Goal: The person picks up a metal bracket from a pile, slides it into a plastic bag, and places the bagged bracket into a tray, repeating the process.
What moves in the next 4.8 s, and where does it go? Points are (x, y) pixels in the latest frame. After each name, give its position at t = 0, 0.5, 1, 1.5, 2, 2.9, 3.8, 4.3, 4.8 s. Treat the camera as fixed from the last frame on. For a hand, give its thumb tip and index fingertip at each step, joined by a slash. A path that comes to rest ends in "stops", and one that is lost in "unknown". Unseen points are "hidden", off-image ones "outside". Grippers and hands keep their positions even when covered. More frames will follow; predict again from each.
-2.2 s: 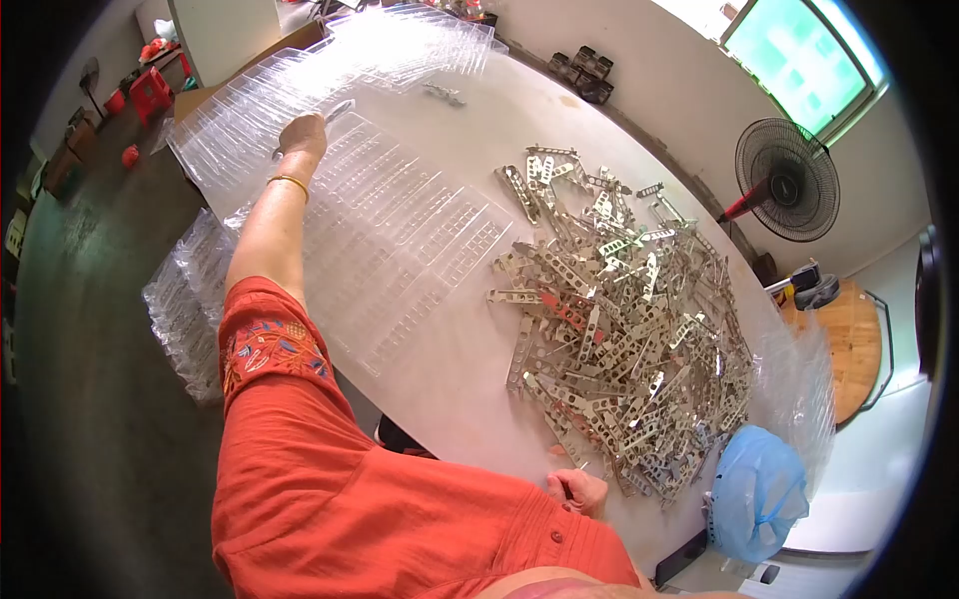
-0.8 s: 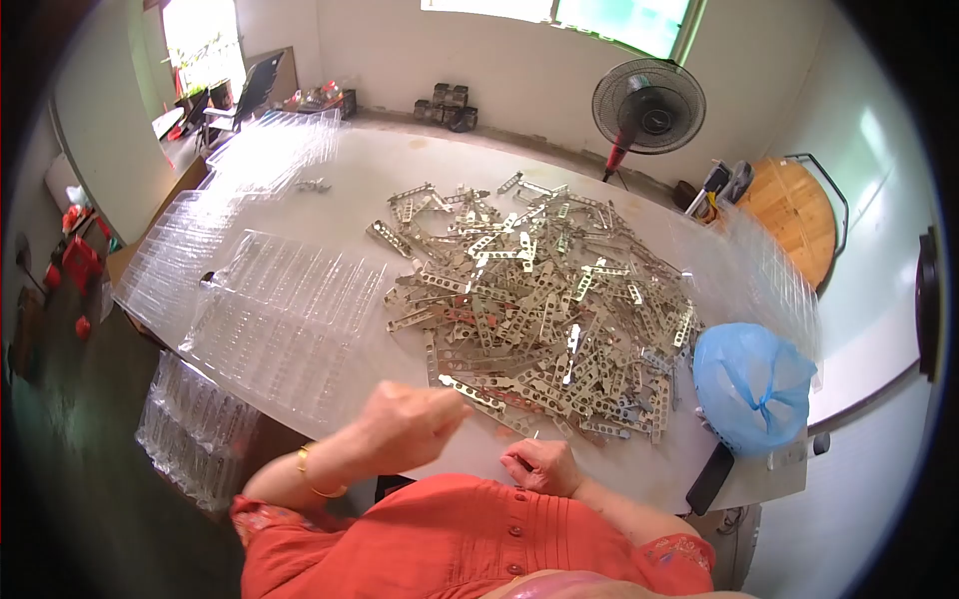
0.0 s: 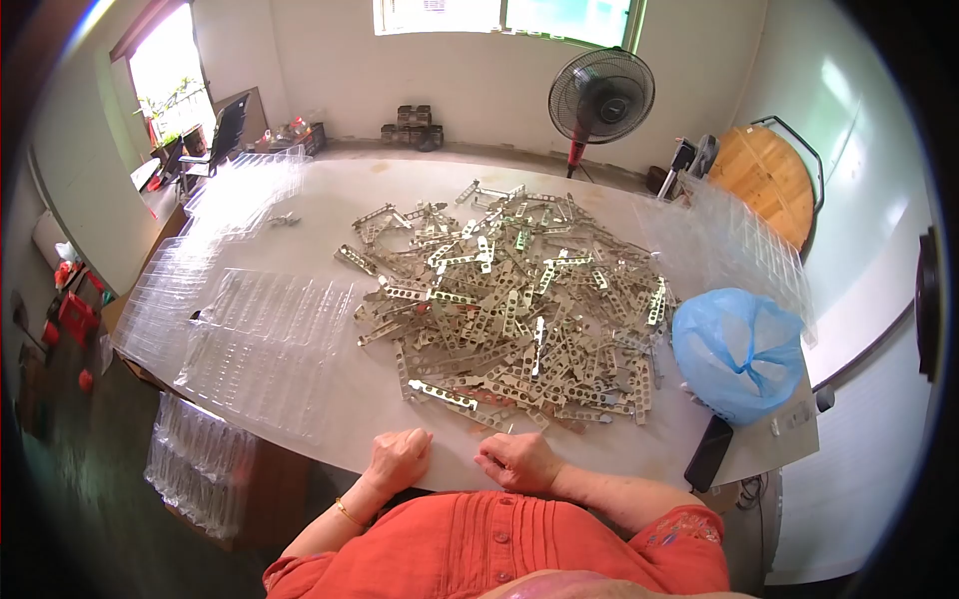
perforated metal bracket: (444, 395) (444, 395) (444, 395) (444, 395) (444, 395) (444, 395) (444, 395) (449, 381) (475, 381)
left hand: (430, 440)/(416, 451) (432, 443)/(423, 452) (430, 449)/(428, 452) (435, 445)/(422, 456) (437, 443)/(422, 455) (433, 441)/(418, 454) (432, 436)/(416, 450) (427, 388)/(405, 400) (462, 363)/(463, 363)
right hand: (483, 459)/(491, 454) (483, 463)/(491, 457) (481, 459)/(484, 454) (478, 457)/(481, 452) (479, 456)/(483, 452) (481, 455)/(485, 449) (477, 427)/(481, 418) (457, 405)/(460, 395) (480, 375)/(480, 378)

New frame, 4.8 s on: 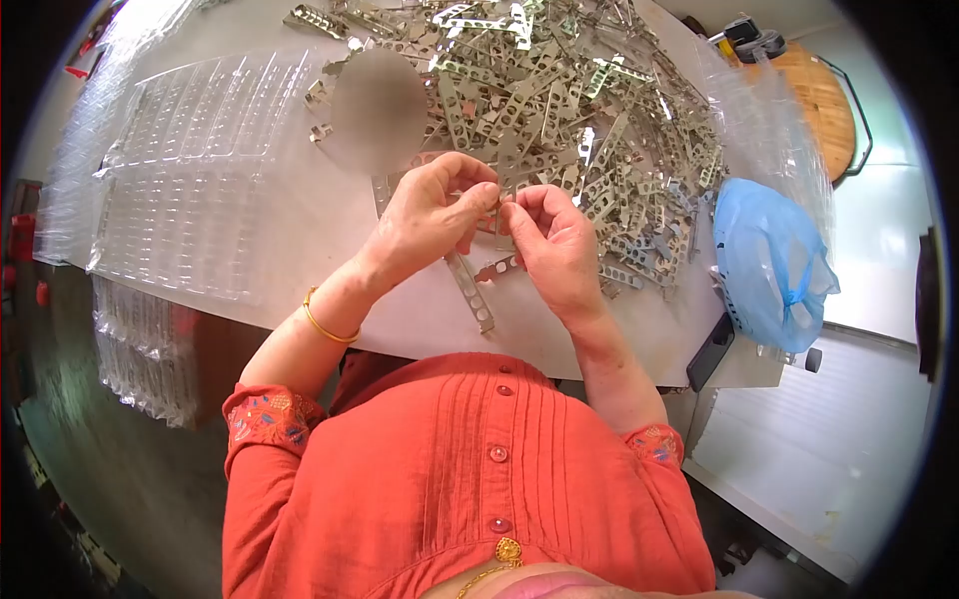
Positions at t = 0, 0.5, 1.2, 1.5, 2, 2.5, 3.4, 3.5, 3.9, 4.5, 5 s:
perforated metal bracket: (501, 210) (490, 216) (487, 215) (470, 195) (458, 184) (474, 207) (478, 213) (480, 215) (488, 225) (487, 224) (495, 235)
perforated metal bracket: (468, 288) (468, 288) (468, 288) (468, 288) (475, 282) (535, 225) (542, 223) (541, 223) (514, 226) (515, 228) (498, 235)
left hand: (490, 184)/(486, 180) (483, 198)/(481, 203) (476, 194)/(475, 198) (456, 170)/(463, 180) (439, 165)/(448, 167) (464, 183)/(467, 183) (474, 189)/(471, 195) (473, 191)/(475, 199) (484, 199)/(487, 213) (485, 202)/(488, 214) (498, 221)/(493, 226)
right hand: (513, 205)/(512, 208) (491, 226)/(494, 228) (493, 228)/(492, 226) (454, 305)/(472, 282) (481, 295)/(483, 269) (538, 223)/(545, 212) (544, 220)/(553, 208) (544, 219)/(551, 207) (520, 224)/(525, 208) (520, 226)/(527, 210) (512, 228)/(505, 218)

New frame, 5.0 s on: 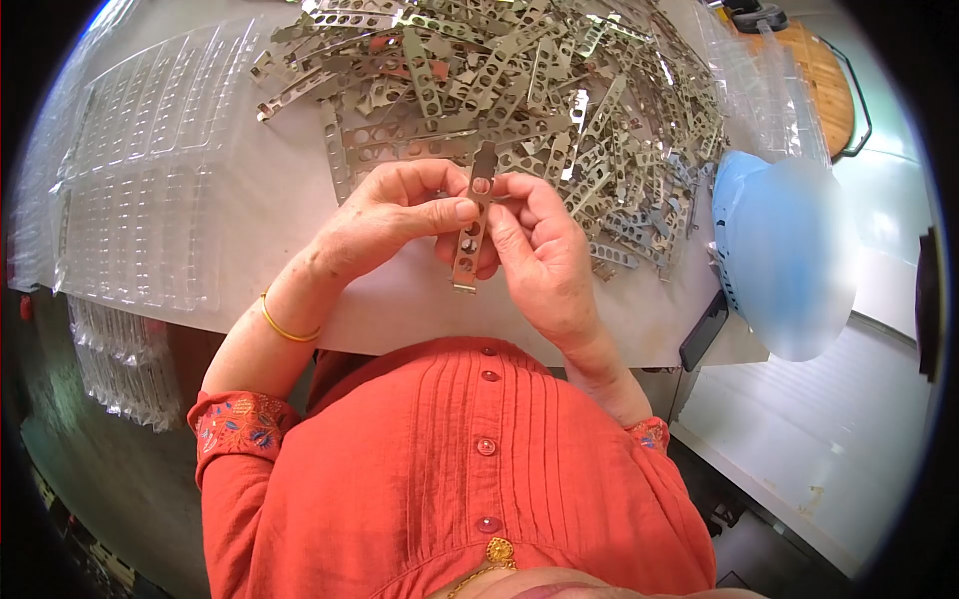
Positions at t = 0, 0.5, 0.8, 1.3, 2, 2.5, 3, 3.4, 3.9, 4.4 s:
perforated metal bracket: (474, 217) (473, 216) (467, 215) (466, 223) (465, 212) (459, 225) (467, 217) (467, 213) (463, 214) (453, 276)
perforated metal bracket: (477, 220) (492, 217) (507, 212) (488, 225) (506, 214) (549, 210) (549, 210) (545, 214) (536, 224) (504, 227)
left hand: (476, 207)/(470, 210) (478, 203)/(476, 194) (461, 190)/(458, 172) (464, 191)/(462, 172) (455, 187)/(456, 178) (467, 203)/(443, 183) (456, 188)/(445, 176) (452, 185)/(447, 171) (453, 184)/(445, 173) (477, 230)/(470, 216)
right hand: (493, 213)/(485, 199) (500, 216)/(504, 216) (513, 210)/(523, 211) (498, 224)/(506, 223) (513, 215)/(514, 214) (550, 207)/(531, 199) (556, 199)/(535, 200) (551, 201)/(533, 203) (547, 208)/(530, 216) (522, 221)/(509, 216)

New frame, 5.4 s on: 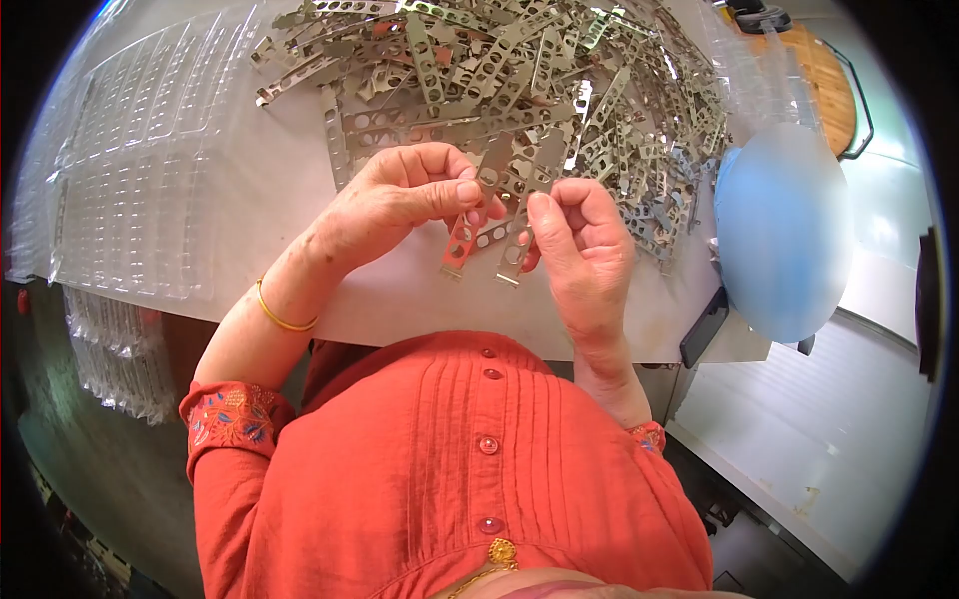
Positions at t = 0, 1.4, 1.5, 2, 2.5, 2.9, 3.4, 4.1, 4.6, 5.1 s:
perforated metal bracket: (475, 207) (475, 211) (475, 211) (475, 208) (476, 202) (477, 207) (481, 222) (468, 222) (516, 299) (555, 308)
perforated metal bracket: (530, 210) (499, 217) (499, 217) (510, 214) (495, 213) (493, 214) (486, 225) (470, 226) (518, 302) (556, 311)
left hand: (476, 187)/(475, 193) (473, 184)/(473, 194) (472, 185)/(472, 192) (477, 185)/(464, 189) (482, 197)/(473, 185) (480, 197)/(471, 181) (483, 209)/(474, 188) (482, 195)/(481, 192) (513, 324)/(555, 271) (559, 346)/(586, 307)
right hand: (539, 201)/(541, 204) (507, 211)/(508, 217) (508, 212)/(508, 216) (520, 205)/(519, 209) (508, 207)/(504, 213) (500, 206)/(503, 216) (494, 214)/(501, 218) (502, 241)/(519, 230) (570, 286)/(586, 287) (608, 291)/(615, 286)

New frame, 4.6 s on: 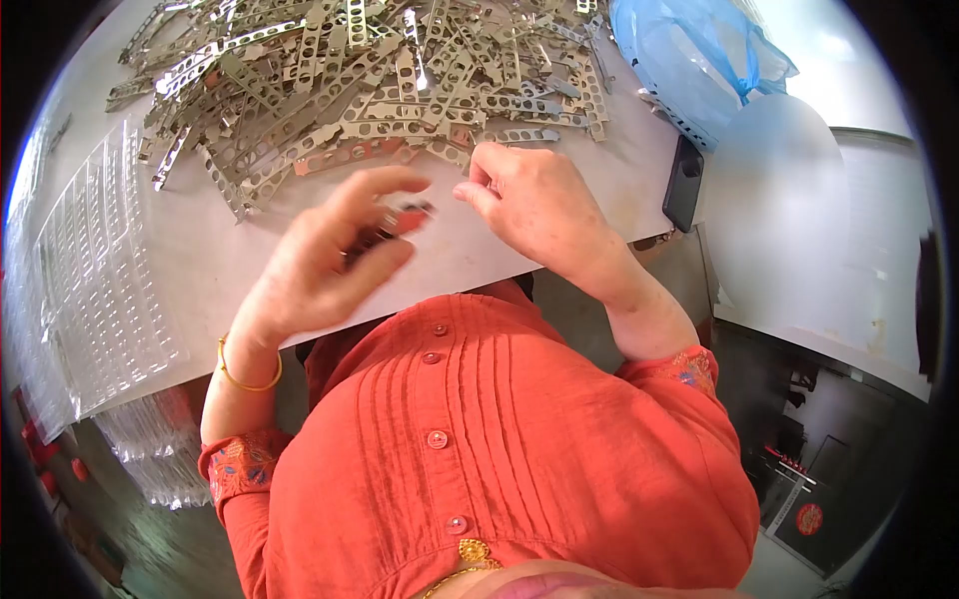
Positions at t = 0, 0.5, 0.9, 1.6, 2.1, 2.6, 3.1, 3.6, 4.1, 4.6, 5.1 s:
perforated metal bracket: (387, 222) (430, 211) (424, 172) (396, 157) (404, 162) (403, 159) (357, 164) (370, 132) (341, 124) (333, 119) (328, 117)
perforated metal bracket: (390, 223) (434, 213) (427, 173) (398, 158) (406, 162) (405, 159) (359, 166) (372, 133) (343, 124) (335, 118) (329, 117)
small clear plastic bag: hidden hidden hidden hidden hidden (778, 71) (404, 63) (432, 59) (468, 40) (453, 51) (442, 61)
left hand: (398, 247)/(413, 176) (457, 247)/(469, 194) (438, 197)/(444, 157) (398, 168)/(411, 178) (404, 170)/(413, 182) (403, 172)/(410, 184) (356, 145)/(382, 157) (368, 139)/(387, 149) (340, 121)/(366, 127) (335, 124)/(356, 126) (327, 120)/(353, 115)
right hand: (467, 189)/(490, 183) (498, 171)/(509, 163) (447, 172)/(436, 153) (568, 71)/(564, 51) (776, 60)/(770, 66) (773, 74)/(768, 89) (437, 180)/(443, 176) (411, 119)/(412, 115) (479, 33)/(471, 37) (459, 53)/(452, 55) (456, 50)/(445, 56)

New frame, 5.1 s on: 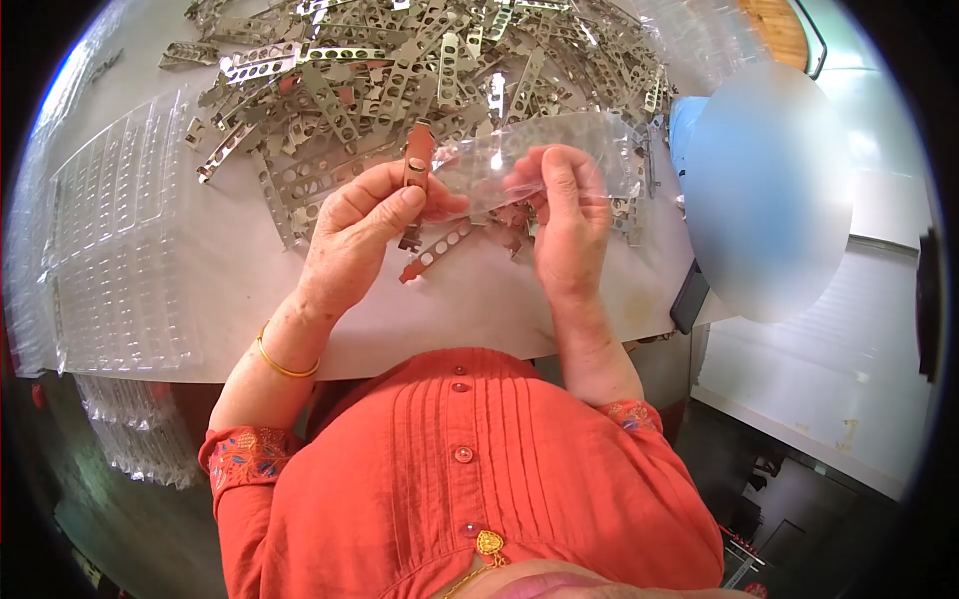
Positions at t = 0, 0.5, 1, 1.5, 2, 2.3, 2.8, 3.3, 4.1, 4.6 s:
perforated metal bracket: (414, 186) (410, 181) (433, 214) (448, 215) (481, 214) (461, 232) (479, 206) (491, 223) (502, 220) (494, 204)
perforated metal bracket: (415, 186) (411, 181) (434, 216) (450, 216) (484, 215) (463, 233) (481, 208) (493, 225) (504, 222) (496, 205)
small clear plastic bag: (536, 165) (552, 154) (584, 151) (539, 186) (535, 207) (519, 212) (505, 193) (502, 216) (497, 224) (494, 213)
left hand: (414, 191)/(437, 189) (409, 183)/(435, 179) (437, 215)/(457, 194) (443, 236)/(458, 179) (438, 246)/(463, 189) (445, 252)/(472, 197) (452, 230)/(456, 210) (458, 249)/(475, 215) (457, 235)/(469, 217) (424, 196)/(437, 197)
right hand: (551, 157)/(536, 155) (542, 152)/(529, 153) (584, 149)/(568, 149) (477, 214)/(473, 192) (490, 221)/(489, 203) (445, 271)/(457, 258) (474, 227)/(476, 185) (455, 264)/(445, 203) (520, 206)/(515, 214) (549, 195)/(532, 199)

